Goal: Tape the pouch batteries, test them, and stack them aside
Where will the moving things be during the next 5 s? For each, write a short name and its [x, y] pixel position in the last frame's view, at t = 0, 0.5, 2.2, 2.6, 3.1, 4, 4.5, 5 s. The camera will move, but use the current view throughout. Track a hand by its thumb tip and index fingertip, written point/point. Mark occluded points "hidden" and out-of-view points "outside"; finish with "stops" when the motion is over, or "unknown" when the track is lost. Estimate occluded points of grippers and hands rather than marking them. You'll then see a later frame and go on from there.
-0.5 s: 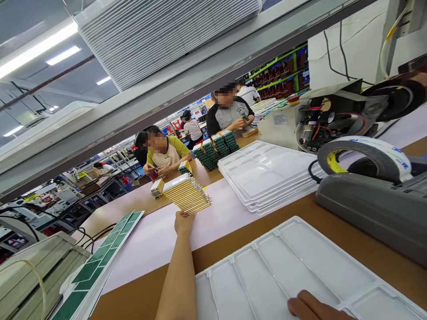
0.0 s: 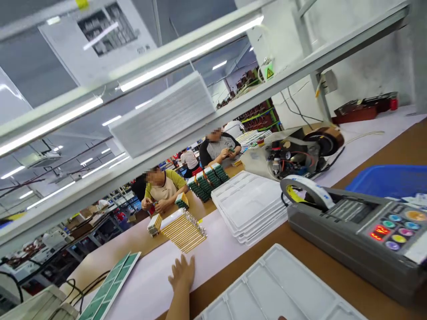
white plastic compartment tray: [277, 293] outside [242, 192] [245, 194] [251, 198] stops
left hand: [193, 256]/[185, 256] outside [230, 213]/[227, 214] [228, 216]/[225, 217] unknown

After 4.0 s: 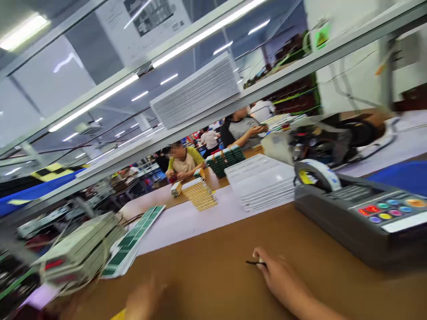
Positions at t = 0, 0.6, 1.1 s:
yellow plastic jig: [120, 316] [170, 316] [249, 306]
thin black stick tool: [257, 263] [259, 283] [259, 296]
left hand: [168, 286]/[165, 277] [176, 303]/[182, 296] [251, 280]/[256, 279]
right hand: [265, 265]/[255, 259] [259, 283]/[257, 277] [258, 296]/[256, 294]

